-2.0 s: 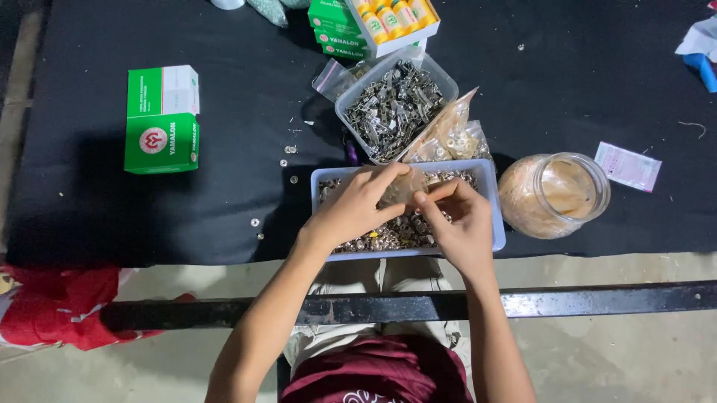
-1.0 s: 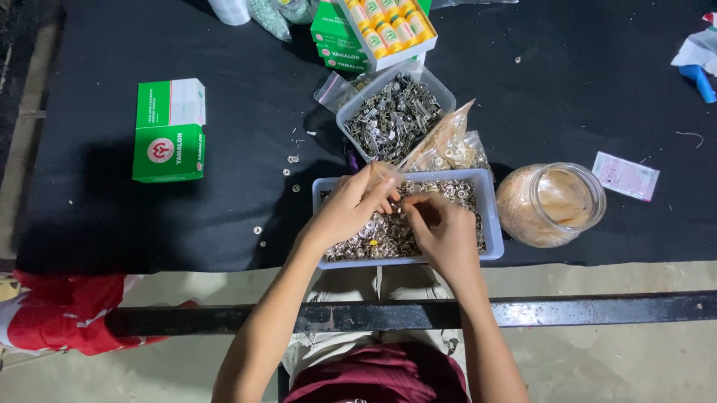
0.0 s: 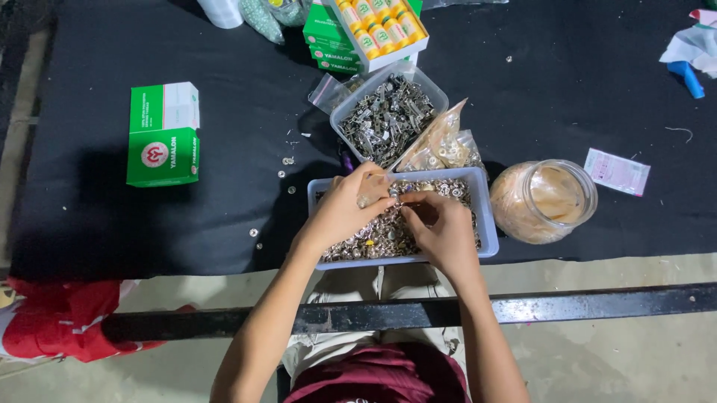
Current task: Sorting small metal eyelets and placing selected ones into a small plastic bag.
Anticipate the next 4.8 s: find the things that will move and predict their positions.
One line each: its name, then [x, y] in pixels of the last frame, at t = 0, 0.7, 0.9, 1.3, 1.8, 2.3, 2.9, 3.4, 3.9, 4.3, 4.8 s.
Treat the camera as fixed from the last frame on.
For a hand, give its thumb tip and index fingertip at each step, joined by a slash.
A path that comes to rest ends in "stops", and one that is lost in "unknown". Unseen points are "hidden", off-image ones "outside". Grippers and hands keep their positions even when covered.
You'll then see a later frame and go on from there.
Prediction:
small clear plastic bag: [373, 188] [352, 187] [350, 183] [381, 204] [378, 201] [377, 196] [377, 200] [376, 200] [377, 203] [374, 200] [380, 206]
left hand: [387, 203]/[386, 178] [384, 183]/[398, 196] [377, 183]/[386, 202] [391, 216]/[394, 196] [382, 209]/[386, 205] [392, 204]/[395, 184] [386, 206]/[394, 194] [388, 203]/[395, 193] [393, 209]/[398, 194] [398, 213]/[401, 197] [407, 214]/[410, 196]
right hand: [406, 210]/[402, 196] [413, 205]/[407, 192] [405, 207]/[405, 191] [401, 213]/[398, 199] [406, 212]/[401, 195] [408, 211]/[403, 190] [401, 209]/[400, 198] [404, 212]/[402, 194] [394, 219]/[394, 208] [400, 212]/[401, 196] [413, 207]/[416, 199]

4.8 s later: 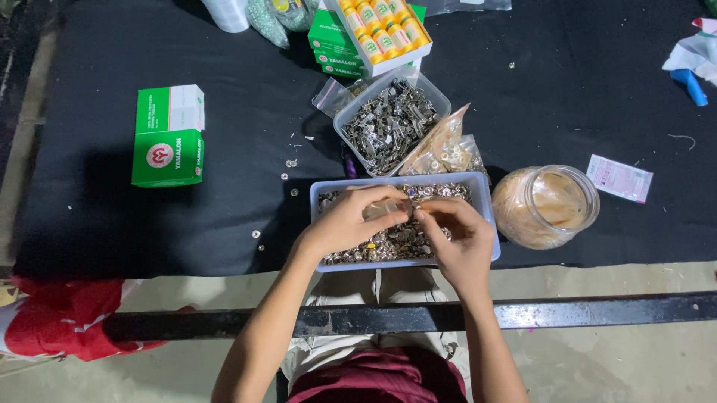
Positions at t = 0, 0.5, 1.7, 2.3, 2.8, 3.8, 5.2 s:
small clear plastic bag: [383, 210] [380, 193] [375, 190] [364, 183] [383, 194] [376, 184] [384, 217]
left hand: [410, 218]/[413, 200] [395, 201]/[396, 184] [390, 189]/[396, 174] [369, 191]/[382, 163] [393, 206]/[401, 178] [388, 188]/[395, 168] [399, 232]/[405, 214]
right hand: [416, 212]/[419, 203] [420, 208]/[418, 193] [380, 246]/[387, 211] [398, 223]/[394, 196] [417, 227]/[419, 211] [352, 258]/[389, 222] [414, 178]/[407, 187]

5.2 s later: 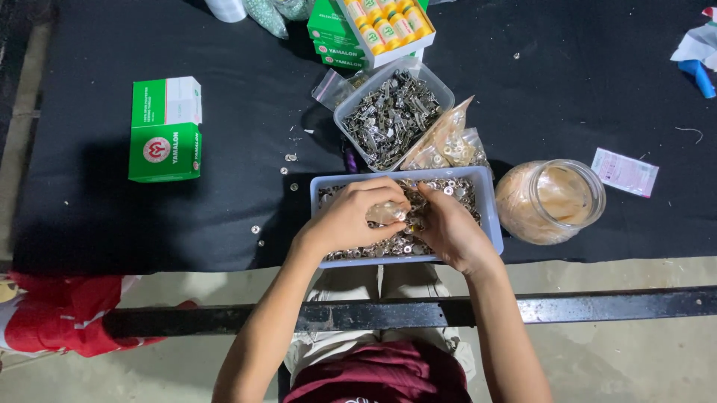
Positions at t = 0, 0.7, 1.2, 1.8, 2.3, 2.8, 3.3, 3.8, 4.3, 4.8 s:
small clear plastic bag: [384, 213] [379, 208] [370, 197] [377, 209] [371, 203] [375, 214] [382, 218] [383, 228] [368, 204] [370, 196]
left hand: [400, 228]/[406, 210] [397, 212]/[403, 205] [388, 190]/[399, 188] [397, 210]/[404, 197] [398, 200]/[399, 198] [403, 216]/[405, 205] [409, 224]/[408, 204] [407, 225]/[415, 209] [399, 202]/[403, 196] [387, 191]/[396, 182]
right hand: [415, 173]/[408, 181] [418, 163]/[421, 169] [417, 176]/[412, 179] [413, 193]/[397, 187] [417, 187]/[402, 184] [422, 192]/[404, 178] [427, 193]/[404, 181] [419, 183]/[393, 181] [432, 177]/[402, 174] [418, 201]/[400, 181]

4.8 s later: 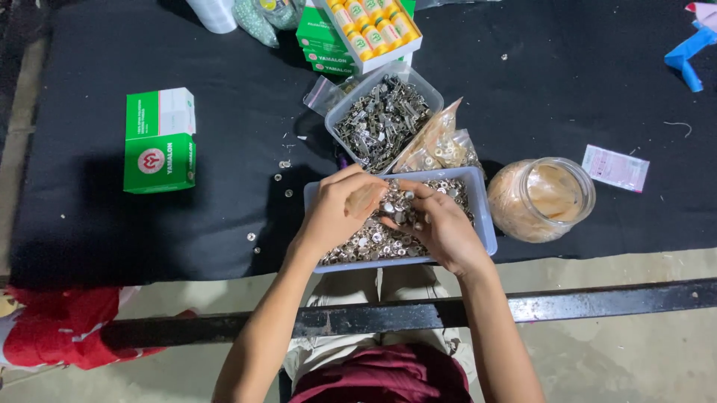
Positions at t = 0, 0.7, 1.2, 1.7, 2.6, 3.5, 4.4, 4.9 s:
small clear plastic bag: [362, 199] [358, 196] [358, 202] [358, 205] [367, 205] [361, 209] [372, 213] [364, 197]
left hand: [379, 194]/[388, 186] [380, 187]/[384, 182] [381, 193]/[385, 187] [381, 194]/[398, 183] [382, 204]/[398, 174] [382, 204]/[366, 130] [397, 245]/[383, 215] [389, 218]/[380, 190]
right hand: [410, 203]/[392, 184] [399, 193]/[384, 184] [396, 200]/[386, 185] [392, 208]/[391, 200] [396, 198]/[396, 193] [391, 206]/[391, 195] [382, 225]/[381, 217] [423, 209]/[396, 196]

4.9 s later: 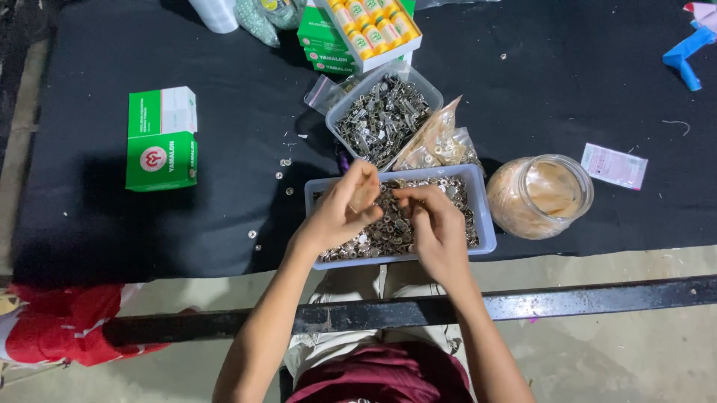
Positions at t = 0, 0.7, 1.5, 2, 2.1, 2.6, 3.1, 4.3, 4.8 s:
left hand: [388, 214]/[379, 187] [396, 206]/[381, 182] [390, 206]/[389, 177] [391, 212]/[394, 167] [391, 211]/[394, 166] [389, 210]/[394, 168] [390, 213]/[395, 170] [392, 204]/[391, 180] [386, 200]/[385, 165]
right hand: [422, 205]/[394, 192] [411, 216]/[414, 200] [418, 206]/[426, 191] [422, 208]/[421, 196] [421, 209]/[423, 192] [422, 210]/[419, 199] [424, 207]/[423, 184] [423, 210]/[426, 197] [423, 206]/[420, 201]

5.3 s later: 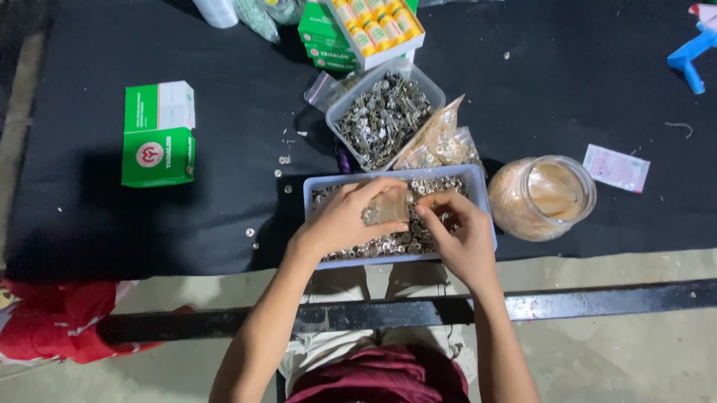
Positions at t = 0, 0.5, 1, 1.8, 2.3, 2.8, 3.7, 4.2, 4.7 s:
small clear plastic bag: [387, 206] [385, 199] [382, 194] [380, 190] [381, 191] [386, 202] [389, 213] [369, 179] [381, 184]
left hand: [405, 230]/[407, 185] [403, 220]/[404, 177] [399, 212]/[401, 172] [398, 206]/[398, 171] [397, 211]/[394, 176] [406, 228]/[405, 178] [408, 240]/[409, 196] [385, 182]/[380, 177] [391, 187]/[399, 187]
right hand: [416, 207]/[418, 204] [425, 202]/[420, 184] [420, 208]/[416, 203] [433, 210]/[430, 189] [410, 232]/[408, 217] [416, 222]/[420, 210] [408, 219]/[412, 210] [411, 215]/[422, 188] [402, 224]/[400, 194]

